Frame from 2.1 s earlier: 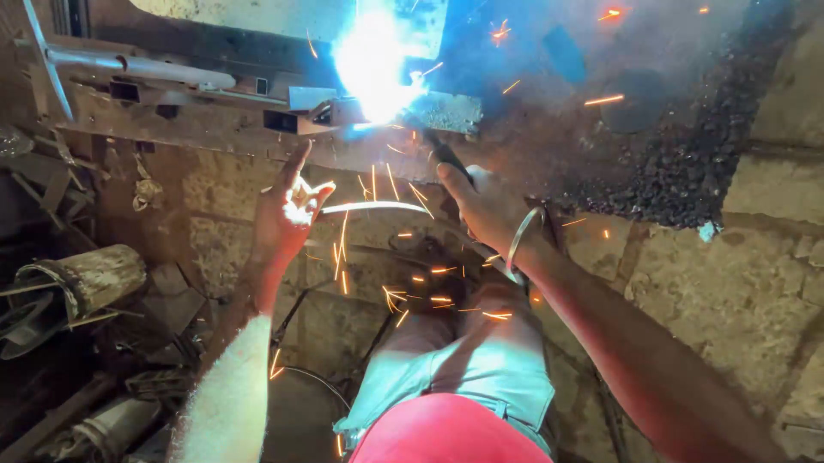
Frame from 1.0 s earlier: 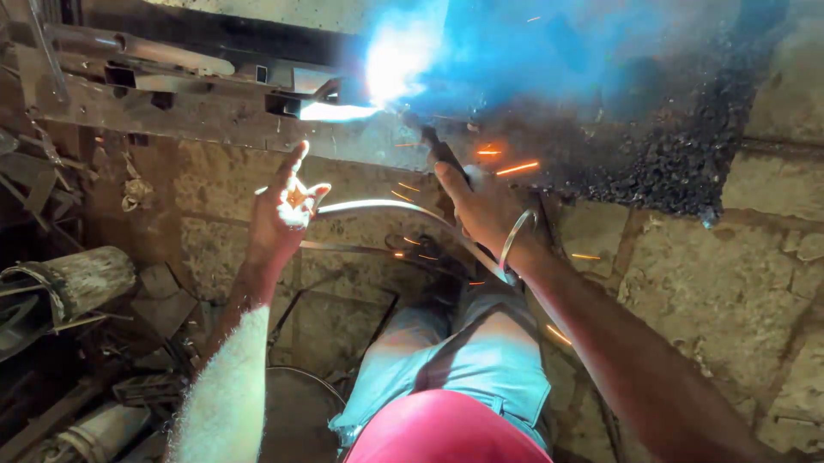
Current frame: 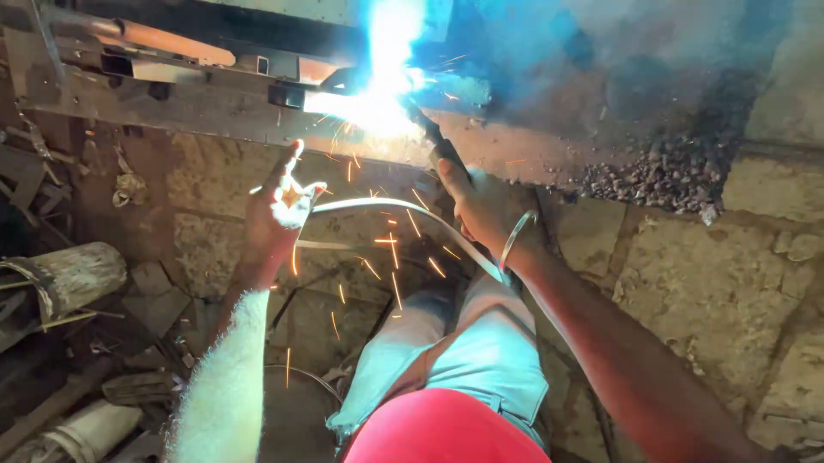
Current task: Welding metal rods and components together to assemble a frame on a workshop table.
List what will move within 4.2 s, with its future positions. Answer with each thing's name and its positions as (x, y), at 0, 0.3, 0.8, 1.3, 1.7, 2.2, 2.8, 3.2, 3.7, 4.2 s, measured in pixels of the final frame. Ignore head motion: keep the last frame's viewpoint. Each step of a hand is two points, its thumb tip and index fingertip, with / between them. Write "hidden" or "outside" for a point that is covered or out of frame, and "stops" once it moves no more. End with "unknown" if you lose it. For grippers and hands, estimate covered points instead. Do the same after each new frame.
MIG welding torch: (444, 152) (443, 157) (570, 223) (486, 230) (433, 235) (386, 220) (362, 188) stops
left hand: (310, 190)/(297, 140) (312, 192)/(293, 143) (334, 216)/(320, 189) (472, 277)/(470, 241) (344, 210)/(346, 189) (352, 191)/(349, 144) (328, 161)/(355, 153) (329, 156)/(356, 167) (331, 155)/(349, 146) (330, 154)/(352, 146)
right hand: (443, 163)/(458, 207) (441, 167)/(449, 205) (595, 201)/(552, 192) (773, 340)/(744, 287) (444, 285)/(457, 263) (378, 249)/(408, 229) (350, 218)/(383, 205) (342, 213)/(375, 203) (341, 212)/(376, 202) (343, 211)/(382, 199)

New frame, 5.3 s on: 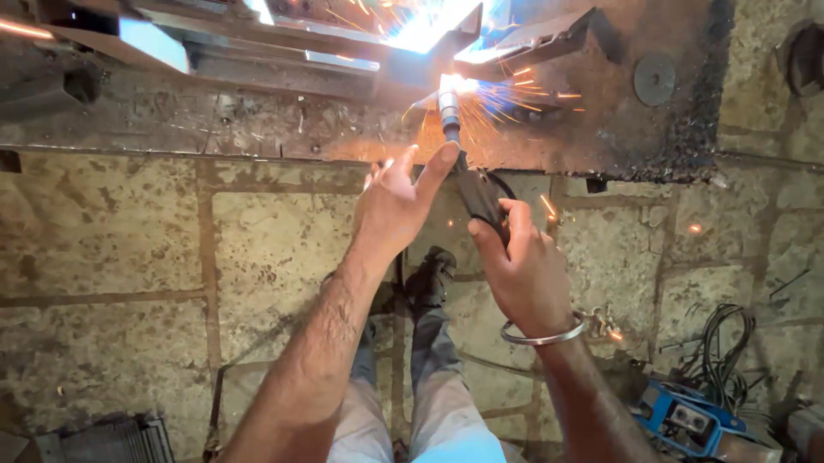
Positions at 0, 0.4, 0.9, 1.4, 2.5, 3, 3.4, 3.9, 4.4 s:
MIG welding torch: (475, 190) (476, 192) (476, 191) (474, 190) (478, 190) (641, 311) (734, 310) outside outside
left hand: (449, 158)/(406, 150) (453, 160)/(406, 150) (451, 159)/(406, 149) (451, 158)/(405, 148) (458, 165)/(404, 152) (340, 285)/(323, 257) (175, 351)/(171, 326) outside outside
right hand: (474, 223)/(501, 204) (477, 225)/(505, 204) (477, 225)/(506, 208) (476, 222)/(504, 205) (480, 229)/(506, 206) (637, 354)/(633, 326) (682, 348)/(637, 304) outside outside

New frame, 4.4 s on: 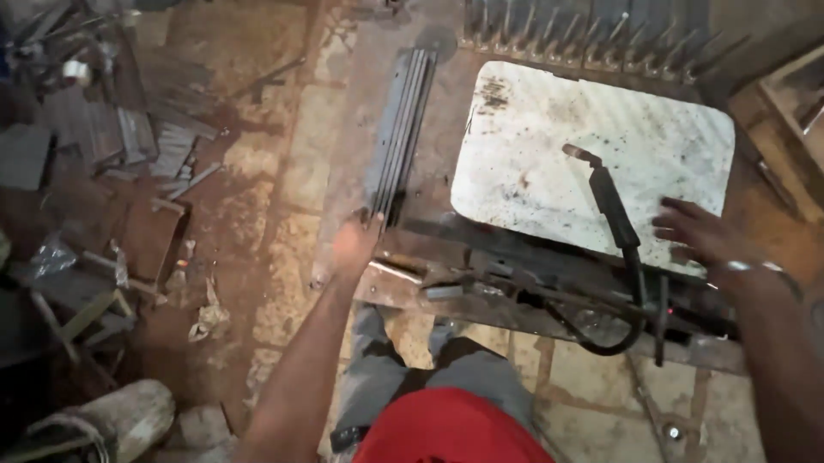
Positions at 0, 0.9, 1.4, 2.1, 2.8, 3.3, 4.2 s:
short grey metal bar: (443, 292) (443, 292) (443, 292) (443, 292) (452, 302) (461, 310) (485, 278)
short shiny metal rod: (395, 271) (395, 277) (396, 280) (473, 270) (475, 272) (475, 273) hidden
left hand: (380, 218)/(366, 212) (433, 258)/(434, 245) (370, 278)/(369, 272) (482, 281)/(489, 269) (469, 284)/(486, 267) (464, 273)/(482, 263) (463, 292)/(489, 267)
right hand: (665, 216)/(662, 208) (432, 308)/(451, 307) (410, 354)/(428, 345) (413, 364)/(429, 360) (437, 303)/(449, 315) (449, 317)/(459, 313) (484, 278)/(493, 291)

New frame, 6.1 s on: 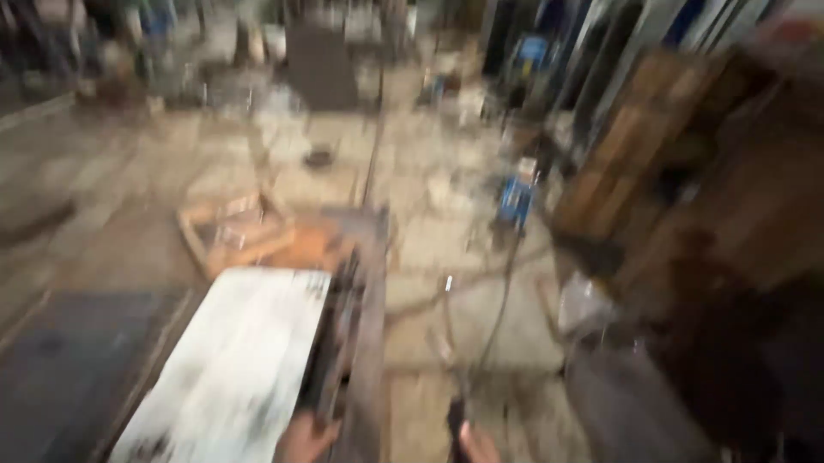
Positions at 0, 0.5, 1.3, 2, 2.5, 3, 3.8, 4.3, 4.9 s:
left hand: (344, 414)/(329, 414) (341, 438)/(325, 427) (342, 439)/(322, 425) (344, 439)/(323, 437) (342, 429)/(320, 436) (341, 438)/(321, 431) (343, 439)/(322, 430) stops

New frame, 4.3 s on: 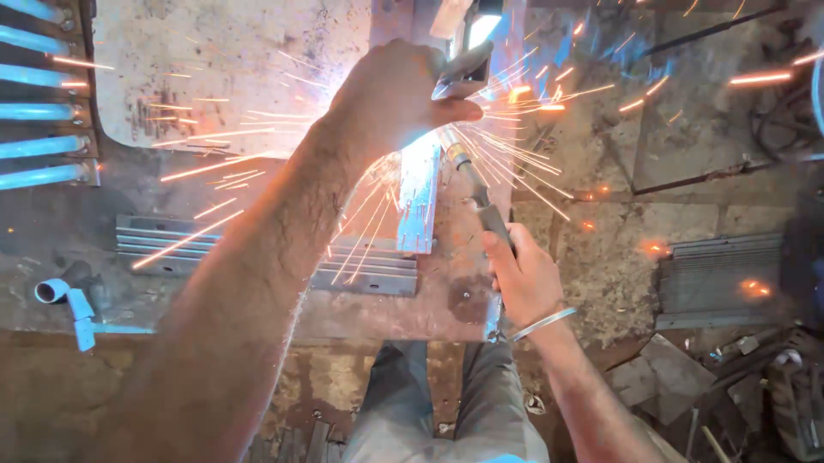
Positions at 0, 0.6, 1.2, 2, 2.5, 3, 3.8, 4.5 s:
MIG welding torch: (491, 219) (504, 221) (606, 297) (372, 250) (378, 204) (387, 212) (387, 215) (395, 215)
short grey metal bar: (466, 62) (465, 60) (450, 70) stops
left hand: (476, 117)/(434, 89) (478, 113)/(442, 93) (420, 152)/(395, 134) (366, 228)/(350, 272) (373, 179)/(351, 229) (370, 177)/(366, 220) (385, 198)/(341, 239) (396, 190)/(390, 226)
right hand: (488, 234)/(490, 245) (511, 240)/(506, 226) (616, 341)/(593, 289) (366, 309)/(416, 265) (356, 261)/(407, 240) (366, 270)/(414, 253) (364, 267)/(414, 244) (380, 261)/(420, 238)

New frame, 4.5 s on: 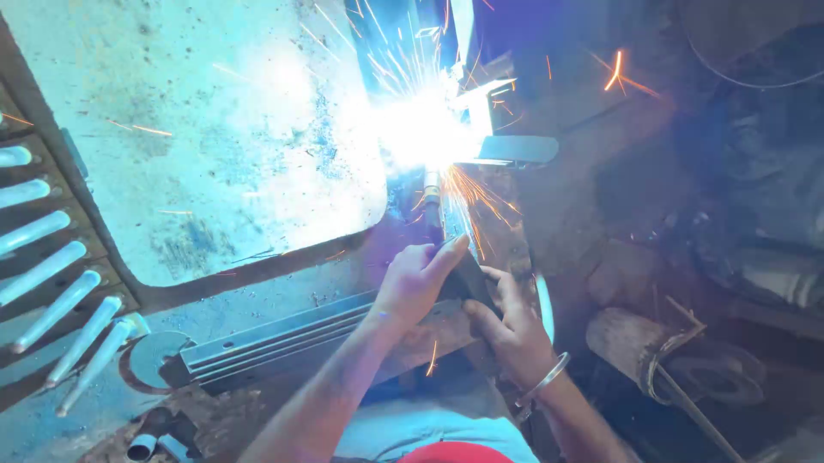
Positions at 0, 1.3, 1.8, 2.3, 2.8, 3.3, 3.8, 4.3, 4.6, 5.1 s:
MIG welding torch: (458, 260) (505, 231) (518, 220) (534, 198) (533, 184) (540, 178) (545, 174) stops
left hand: (461, 244)/(450, 268) (506, 217)/(506, 234) (517, 207)/(514, 227) (522, 193)/(531, 200) (526, 180)/(531, 184) (531, 175)/(535, 178) (537, 174)/(547, 175) (536, 168)/(545, 177) (538, 168)/(546, 175) (544, 163)/(558, 164)
right hand: (468, 304)/(480, 269) (539, 256)/(526, 222) (556, 239)/(539, 206) (568, 211)/(544, 181) (571, 191)/(545, 164) (580, 185)/(551, 163) (584, 177)/(554, 155) (584, 178)/(554, 156) (586, 177)/(556, 155) (587, 167)/(555, 145)

